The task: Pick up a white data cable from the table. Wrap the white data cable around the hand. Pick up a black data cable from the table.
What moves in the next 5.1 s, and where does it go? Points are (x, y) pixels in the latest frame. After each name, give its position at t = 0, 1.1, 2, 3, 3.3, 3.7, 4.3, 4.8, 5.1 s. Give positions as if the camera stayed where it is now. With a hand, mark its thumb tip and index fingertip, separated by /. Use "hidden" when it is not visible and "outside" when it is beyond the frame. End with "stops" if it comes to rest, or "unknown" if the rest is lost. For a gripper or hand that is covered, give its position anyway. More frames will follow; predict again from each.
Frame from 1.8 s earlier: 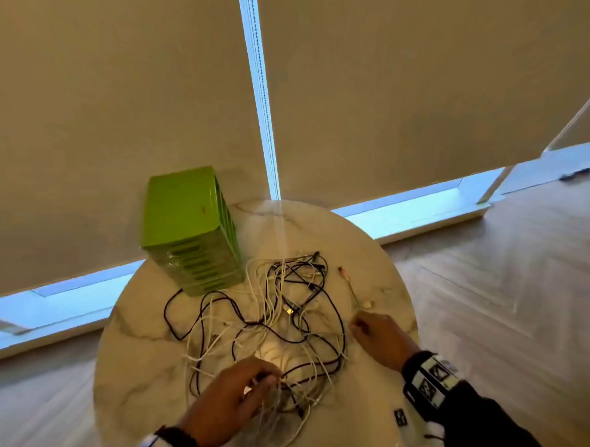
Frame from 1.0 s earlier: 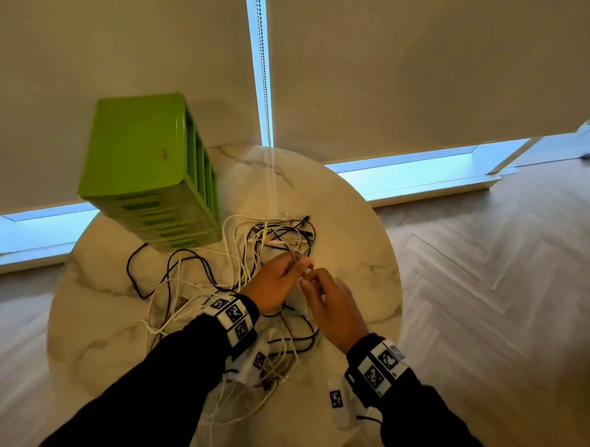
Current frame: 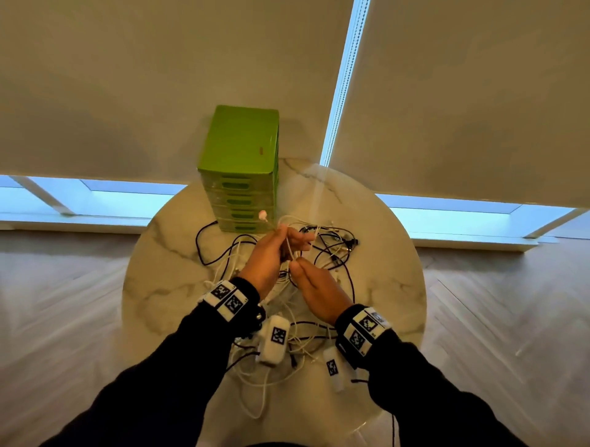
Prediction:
white data cable with pink plug: (291, 251) (263, 258) (253, 253) (385, 271) (392, 340) (392, 323) (353, 288) (336, 305) (328, 302)
left hand: (280, 223)/(302, 236) (233, 216)/(242, 229) (244, 224)/(255, 237) (337, 212)/(346, 232) (392, 288)/(392, 312) (351, 265)/(351, 292) (332, 259)/(339, 285) (332, 250)/(343, 259) (335, 249)/(355, 262)
right hand: (292, 265)/(292, 281) (278, 275)/(284, 293) (263, 264)/(265, 278) (396, 298)/(390, 305) (380, 366)/(386, 323) (403, 346)/(399, 363) (346, 313)/(350, 319) (345, 308)/(342, 286) (329, 307)/(328, 323)

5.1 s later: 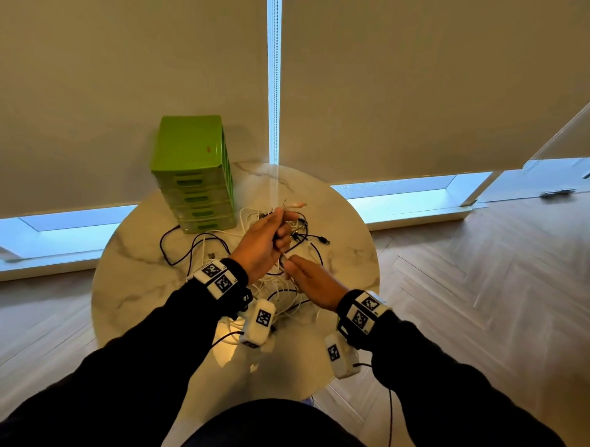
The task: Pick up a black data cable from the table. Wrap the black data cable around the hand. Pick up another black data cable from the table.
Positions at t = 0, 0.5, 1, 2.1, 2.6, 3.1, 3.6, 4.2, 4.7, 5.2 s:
white data cable with pink plug: (283, 256) (309, 242) (286, 270) (301, 279) (274, 276) (258, 308) (271, 330) (242, 318) (248, 314) (237, 317)
black data cable: (311, 236) (311, 236) (311, 236) (288, 238) (260, 235) (244, 247) (236, 237) (218, 224) (236, 219) (204, 226)
left hand: (280, 210)/(298, 217) (269, 211)/(278, 206) (274, 221)/(282, 222) (250, 220)/(263, 220) (255, 214)/(265, 224) (175, 183)/(194, 193) (221, 215)/(243, 222) (145, 167)/(163, 168) (218, 206)/(231, 206) (137, 166)/(148, 177)
right hand: (286, 262)/(288, 277) (314, 252)/(317, 266) (284, 292)/(291, 307) (300, 204)/(304, 200) (268, 238)/(265, 236) (274, 262)/(284, 277) (236, 231)/(233, 242) (271, 253)/(281, 269) (223, 231)/(221, 235) (241, 247)/(249, 266)

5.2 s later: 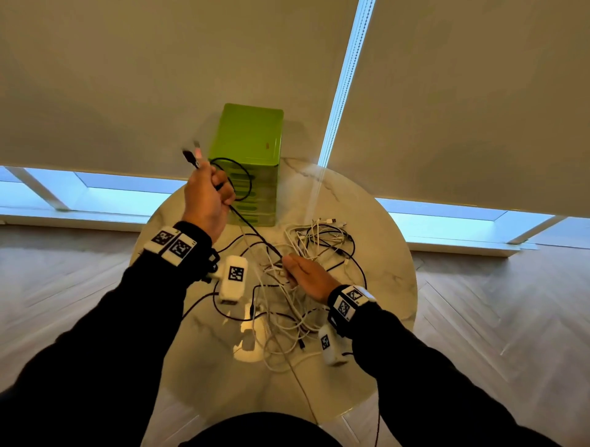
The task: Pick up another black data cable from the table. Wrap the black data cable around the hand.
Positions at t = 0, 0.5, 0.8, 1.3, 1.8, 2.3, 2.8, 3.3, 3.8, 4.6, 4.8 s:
white data cable with pink plug: (272, 332) (266, 350) (294, 356) (314, 360) (329, 374) (388, 370) (398, 352) (385, 343) (388, 346) (345, 296) (328, 317)
black data cable: (251, 226) (267, 249) (282, 267) (336, 228) (366, 247) (398, 322) (433, 293) (423, 309) (404, 331) (355, 308) (325, 306)
left hand: (202, 156)/(211, 171) (255, 205)/(266, 211) (282, 220)/(285, 211) (329, 196)/(319, 170) (374, 244)/(364, 246) (407, 268)/(420, 287) (395, 257)/(407, 253) (385, 251)/(396, 271) (375, 244)/(380, 246) (352, 233)/(338, 226) (341, 229)/(342, 222)
right hand: (285, 256)/(289, 276) (269, 210)/(268, 227) (281, 233)/(278, 248) (349, 271)/(345, 284) (370, 258)/(361, 257) (389, 338)/(399, 304) (436, 335)/(438, 344) (376, 307)/(374, 301) (407, 360)/(418, 331) (367, 341)/(368, 332) (322, 369)/(326, 345)

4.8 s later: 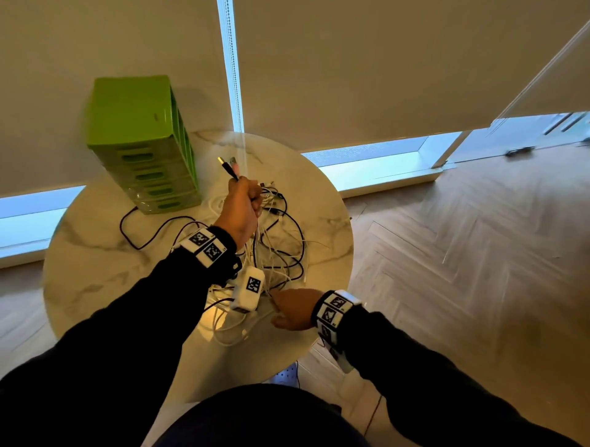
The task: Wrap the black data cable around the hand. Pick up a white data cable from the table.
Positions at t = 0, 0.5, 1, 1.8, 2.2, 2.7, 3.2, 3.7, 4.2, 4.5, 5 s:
white data cable with pink plug: (263, 272) (275, 289) (263, 268) (270, 270) (268, 270) (261, 293) (261, 294) (266, 290) (263, 292) (248, 292) (247, 310)
black data cable: (258, 263) (293, 275) (278, 266) (280, 263) (277, 255) (273, 269) (258, 267) (257, 271) (254, 266) (244, 267) (235, 298)
black data cable: hidden (274, 201) (264, 193) (262, 162) (230, 142) (222, 171) (217, 163) (196, 205) (200, 204) (199, 208) (190, 167)
left hand: (250, 184)/(253, 178) (243, 194)/(247, 202) (234, 189)/(238, 198) (236, 194)/(239, 200) (218, 181)/(221, 185) (213, 202)/(211, 212) (154, 186)/(166, 188) (164, 181)/(187, 186) (154, 175)/(183, 196) (129, 168)/(157, 191) (179, 176)/(191, 195)
right hand: (271, 320)/(272, 299) (299, 229)/(308, 224) (272, 203)/(282, 217) (282, 146)/(280, 149) (230, 191)/(236, 187) (230, 215)/(230, 205) (241, 179)/(240, 190) (215, 219)/(210, 219) (219, 223)/(217, 227) (229, 223)/(238, 235) (220, 180)/(227, 191)

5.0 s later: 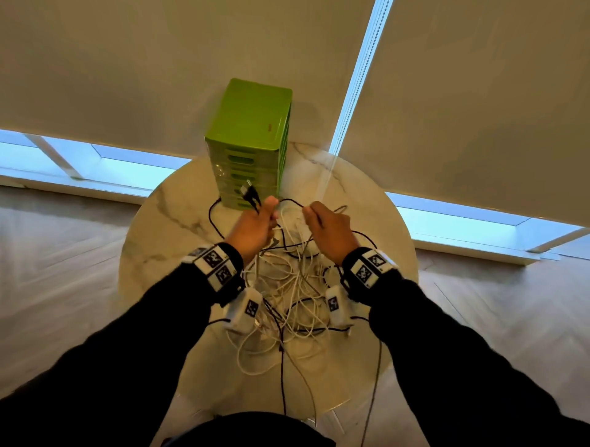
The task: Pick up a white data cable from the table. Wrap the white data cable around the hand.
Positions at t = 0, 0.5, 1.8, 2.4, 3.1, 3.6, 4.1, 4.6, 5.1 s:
white data cable with pink plug: (288, 355) (294, 346) (224, 313) (205, 363) (201, 367) (256, 387) (360, 389) (386, 376) (372, 374)
black data cable: (280, 336) (279, 324) (191, 324) (194, 348) (184, 358) (234, 353) (285, 397) (293, 405) (291, 403)
black data cable: (291, 201) (271, 235) (238, 230) (252, 267) (270, 235) (343, 261) (378, 338) (382, 339) (417, 283)
left hand: (272, 195)/(276, 217) (228, 173)/(239, 195) (138, 135)/(157, 160) (250, 218)/(251, 239) (244, 217)/(243, 210) (344, 231)/(338, 216) (405, 260)/(398, 281) (411, 270)/(403, 292) (377, 240)/(376, 260)
right hand: (307, 209)/(309, 221) (288, 247)/(294, 263) (290, 264)/(291, 279) (256, 235)/(248, 240) (307, 255)/(305, 240) (348, 274)/(346, 280) (363, 365)/(365, 342) (386, 342)/(382, 336) (423, 326)/(419, 330)

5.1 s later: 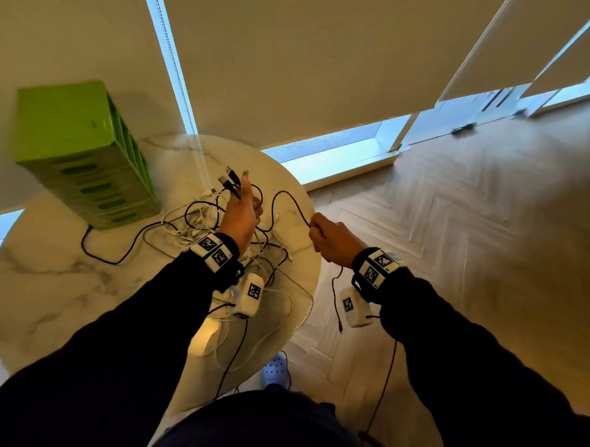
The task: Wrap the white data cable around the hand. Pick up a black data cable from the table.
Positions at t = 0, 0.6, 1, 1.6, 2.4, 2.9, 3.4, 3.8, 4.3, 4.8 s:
white data cable with pink plug: (293, 281) (288, 288) (289, 282) (278, 226) (236, 252) (203, 267) (219, 281) (212, 266) (200, 281) (197, 290)
black data cable: (242, 343) (278, 316) (285, 304) (280, 228) (233, 255) (204, 269) (223, 289) (218, 276) (205, 294) (201, 303)
black data cable: (291, 196) (270, 215) (290, 265) (281, 226) (243, 255) (213, 272) (231, 273) (221, 263) (211, 273) (200, 281)
white data cable with gray plug: hidden hidden hidden hidden hidden hidden (187, 226) (187, 226) (166, 222) (151, 211)
left hand: (244, 178)/(251, 194) (251, 181)/(260, 209) (250, 179)/(249, 202) (251, 188)/(252, 207) (214, 205)/(207, 215) (182, 210)/(175, 216) (167, 219)/(154, 225) (158, 210)/(148, 215) (140, 236)/(131, 244) (122, 243)/(133, 242)
right hand: (313, 226)/(312, 232) (275, 222)/(282, 230) (311, 273)/(312, 247) (277, 230)/(294, 236) (236, 272)/(251, 276) (206, 288)/(223, 281) (231, 261)/(233, 250) (181, 216)/(185, 219) (163, 213)/(172, 219) (157, 219)/(156, 217)

